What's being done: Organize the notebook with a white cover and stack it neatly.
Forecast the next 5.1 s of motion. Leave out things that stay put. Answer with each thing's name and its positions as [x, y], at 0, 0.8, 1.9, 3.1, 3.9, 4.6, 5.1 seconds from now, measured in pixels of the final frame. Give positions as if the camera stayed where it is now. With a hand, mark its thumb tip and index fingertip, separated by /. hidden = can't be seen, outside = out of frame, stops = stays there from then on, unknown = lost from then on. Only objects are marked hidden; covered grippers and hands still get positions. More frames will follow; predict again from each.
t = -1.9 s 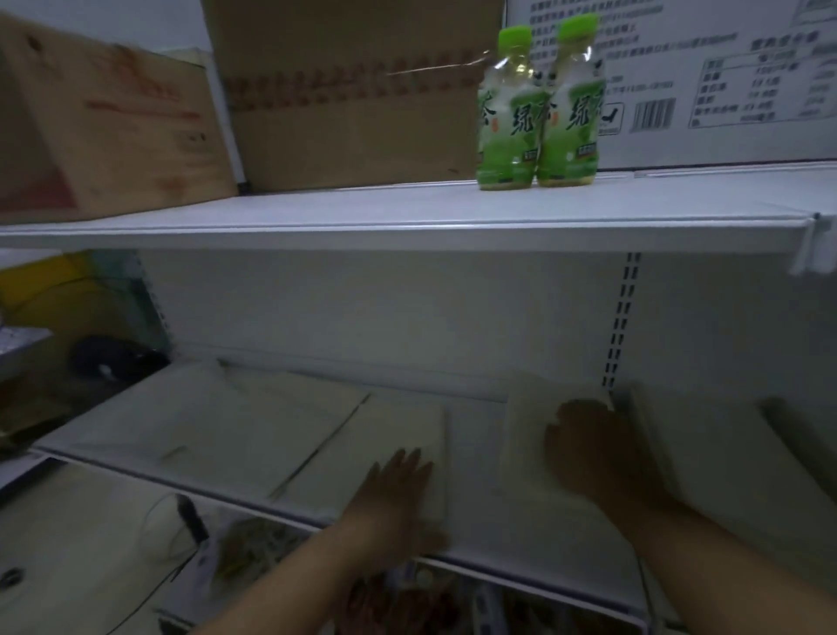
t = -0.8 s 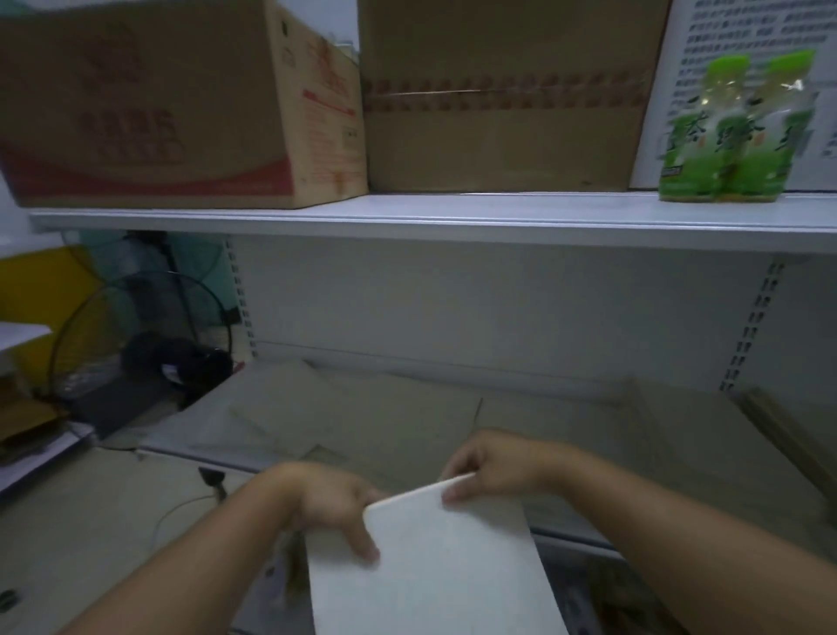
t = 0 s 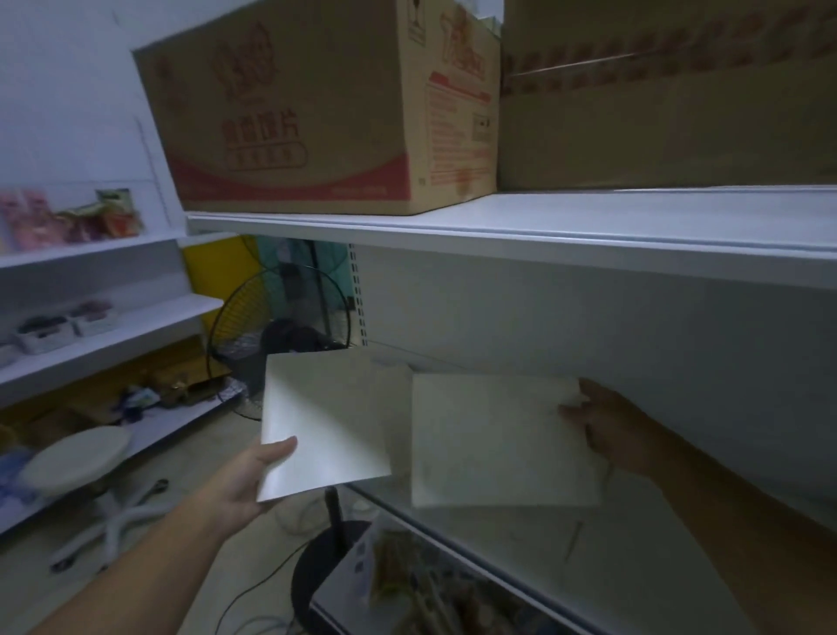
white notebook: [327, 422] hidden [295, 365] hidden hidden hidden hidden
white notebook: [504, 440] [309, 403] hidden hidden hidden hidden hidden
white notebook: hidden [411, 425] [367, 431] outside outside outside hidden
left hand: [305, 443]/[310, 439] [277, 401]/[286, 397] [285, 366]/[296, 351] outside outside outside outside/[732, 588]
right hand: [554, 408]/[547, 387] [414, 424]/[442, 402] [381, 385]/[371, 381] outside outside outside outside

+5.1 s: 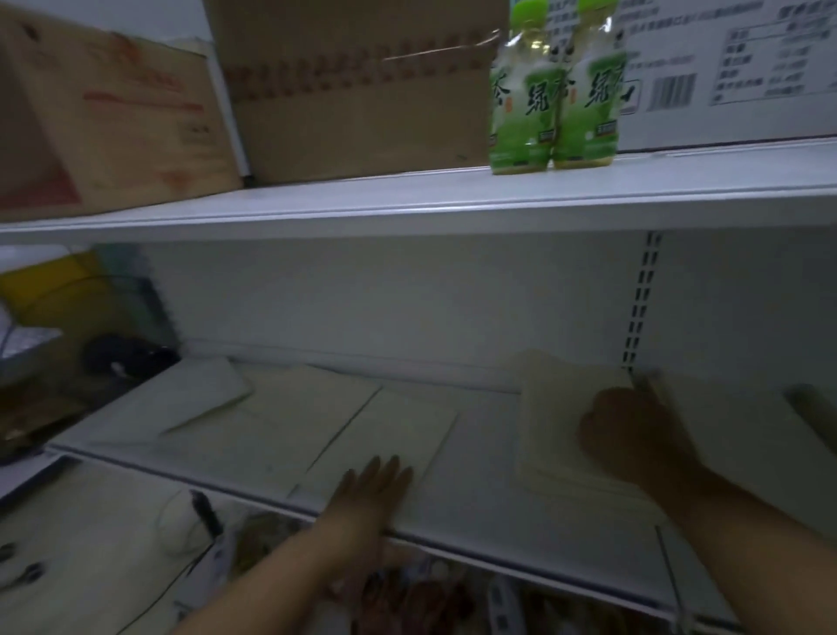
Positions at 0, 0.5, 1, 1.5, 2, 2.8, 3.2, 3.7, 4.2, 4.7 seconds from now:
white notebook: [379, 452] [416, 485] [287, 467] [197, 470] [148, 407] hidden hidden hidden hidden hidden
white notebook: [281, 419] [281, 419] [281, 419] [347, 413] [334, 386] [174, 435] [170, 379] hidden hidden hidden
white notebook: [170, 399] [170, 399] [170, 399] [170, 399] [170, 399] [223, 398] [199, 369] [216, 460] [405, 580] outside
left hand: [437, 551]/[411, 458] [387, 575]/[428, 512] [203, 491]/[221, 496] [131, 468]/[156, 455] [109, 405]/[116, 397] [58, 409]/[91, 399] [82, 360]/[96, 356] [154, 429]/[207, 430] [326, 584]/[375, 558] [557, 565]/[569, 568]
right hand: [582, 403]/[597, 426] [400, 498]/[395, 509] [249, 475]/[266, 453] [353, 391]/[387, 370] [314, 327]/[318, 325] [213, 393]/[253, 386] [199, 329]/[234, 336] [226, 369]/[261, 351] [460, 567]/[499, 563] outside/[706, 593]

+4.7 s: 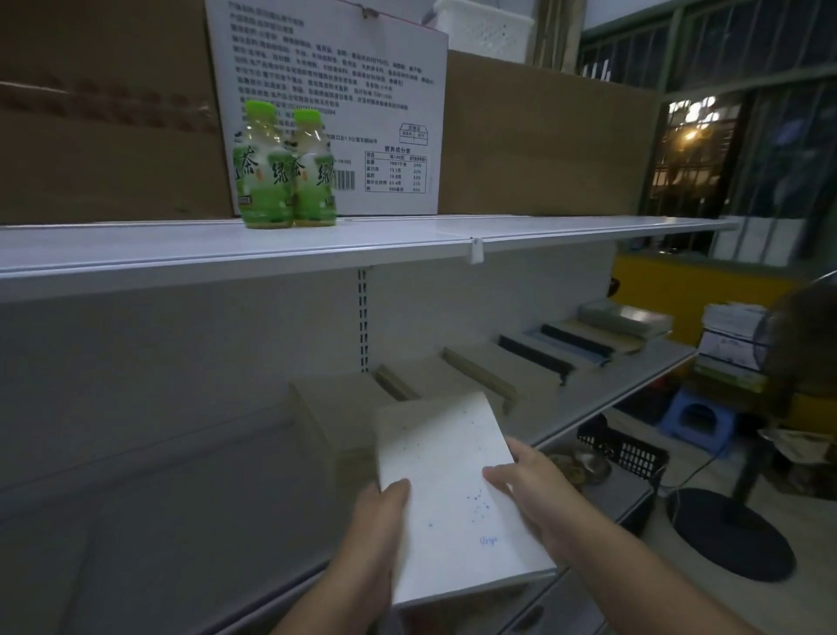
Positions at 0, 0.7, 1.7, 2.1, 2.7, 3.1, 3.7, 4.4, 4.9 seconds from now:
white notebook: [455, 498] [439, 387] [340, 427] [354, 417] hidden hidden hidden hidden hidden
left hand: [408, 488]/[415, 484] [405, 380]/[396, 370] [326, 416]/[291, 408] [339, 400]/[301, 395] outside outside outside outside outside
right hand: [488, 475]/[471, 448] [471, 370]/[453, 353] [378, 407]/[366, 385] [376, 401]/[371, 405] outside/[67, 610] [72, 567]/[71, 591] outside outside outside

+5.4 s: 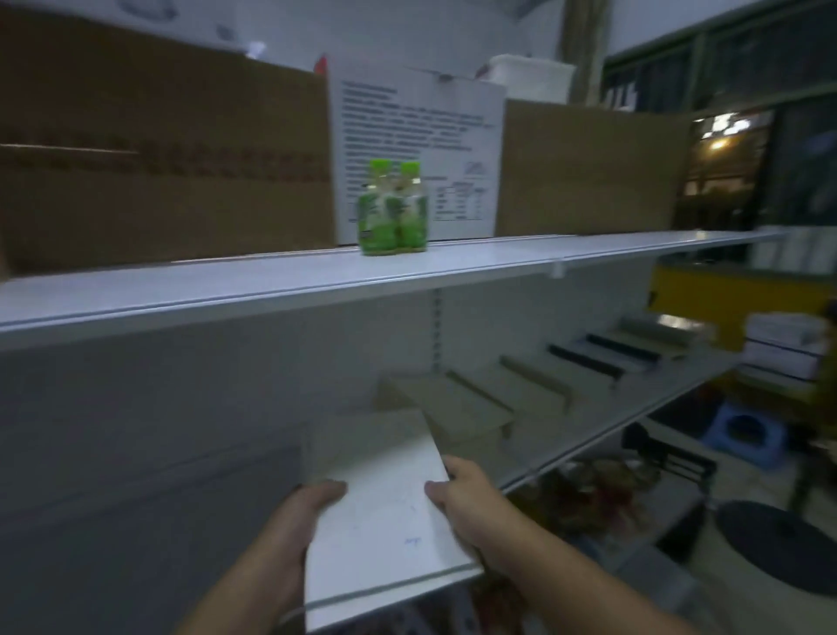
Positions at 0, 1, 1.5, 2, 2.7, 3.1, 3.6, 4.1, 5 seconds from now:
white notebook: [382, 511] [564, 398] [506, 395] hidden hidden hidden hidden hidden hidden
stack of white notebooks: [445, 406] [445, 406] [445, 406] [447, 412] [441, 416] [441, 426] [447, 427] [444, 437] [426, 399]
left hand: [352, 492]/[369, 499] [537, 379]/[535, 382] [481, 356]/[471, 345] [443, 407]/[440, 413] [431, 401]/[427, 420] [434, 396]/[423, 414] [425, 402]/[425, 421] [424, 413]/[432, 423] [424, 426]/[383, 394]
right hand: [430, 495]/[414, 478] [593, 387]/[584, 378] [538, 374]/[532, 376] [456, 398]/[446, 377] [441, 406]/[443, 411] [445, 410]/[451, 395] [448, 403]/[452, 394] [462, 426]/[463, 415] [464, 392]/[433, 377]

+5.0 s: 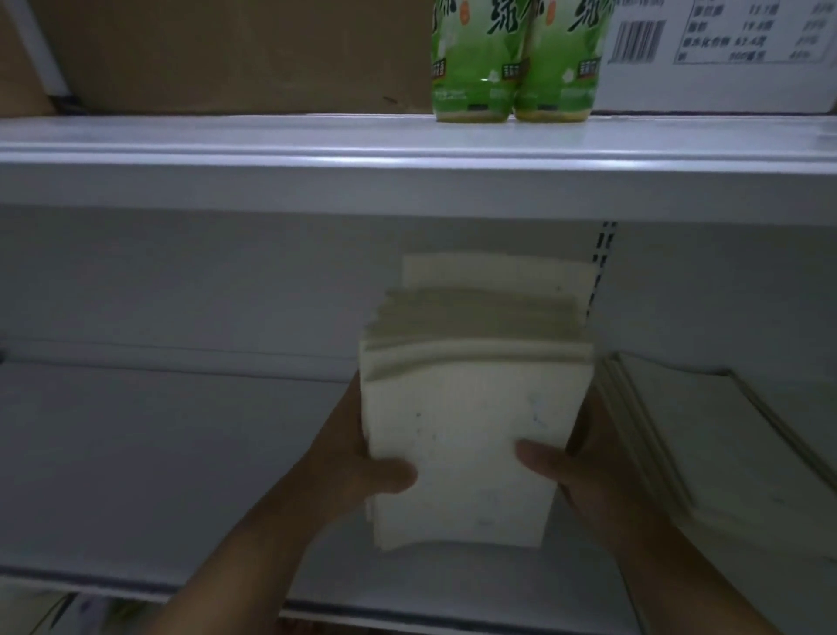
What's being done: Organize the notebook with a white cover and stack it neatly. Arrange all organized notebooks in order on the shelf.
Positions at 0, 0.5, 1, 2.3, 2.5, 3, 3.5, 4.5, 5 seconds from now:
stack of white notebooks: [471, 419] [477, 435] [483, 452] [478, 424] [473, 426] [474, 427] [476, 426] [473, 425] [471, 431]

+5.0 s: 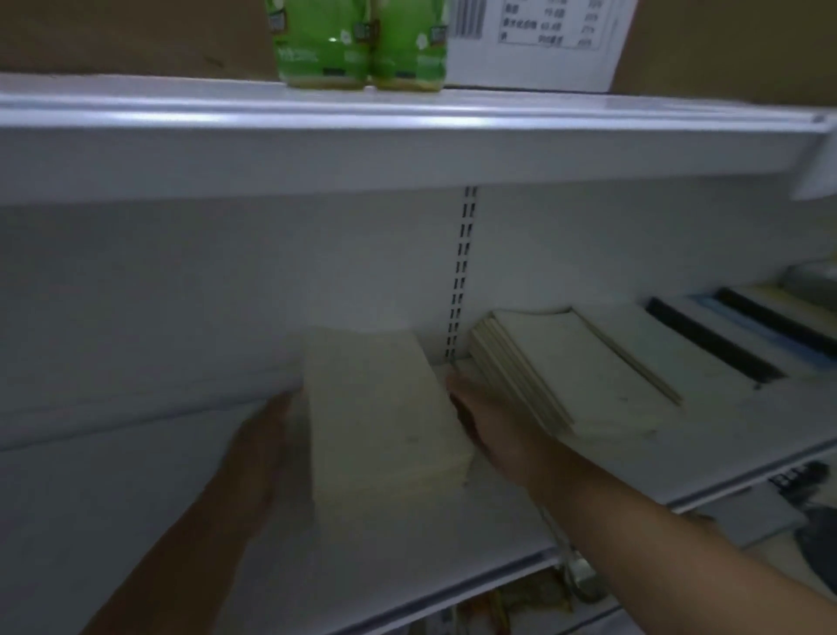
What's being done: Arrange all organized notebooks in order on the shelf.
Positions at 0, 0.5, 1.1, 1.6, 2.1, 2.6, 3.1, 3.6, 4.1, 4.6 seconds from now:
stack of white notebooks: [573, 373] [566, 373] [574, 374] [629, 377] [611, 375] [629, 375] [616, 378] [541, 394] [542, 386] [550, 385]
right hand: [438, 372]/[422, 379] [569, 368]/[559, 347] [575, 371]/[556, 393] [640, 364]/[609, 341] [633, 390]/[646, 364] [619, 381]/[622, 357] [630, 367]/[621, 347] [545, 338]/[538, 369] [534, 331]/[526, 359] [605, 462]/[583, 391]

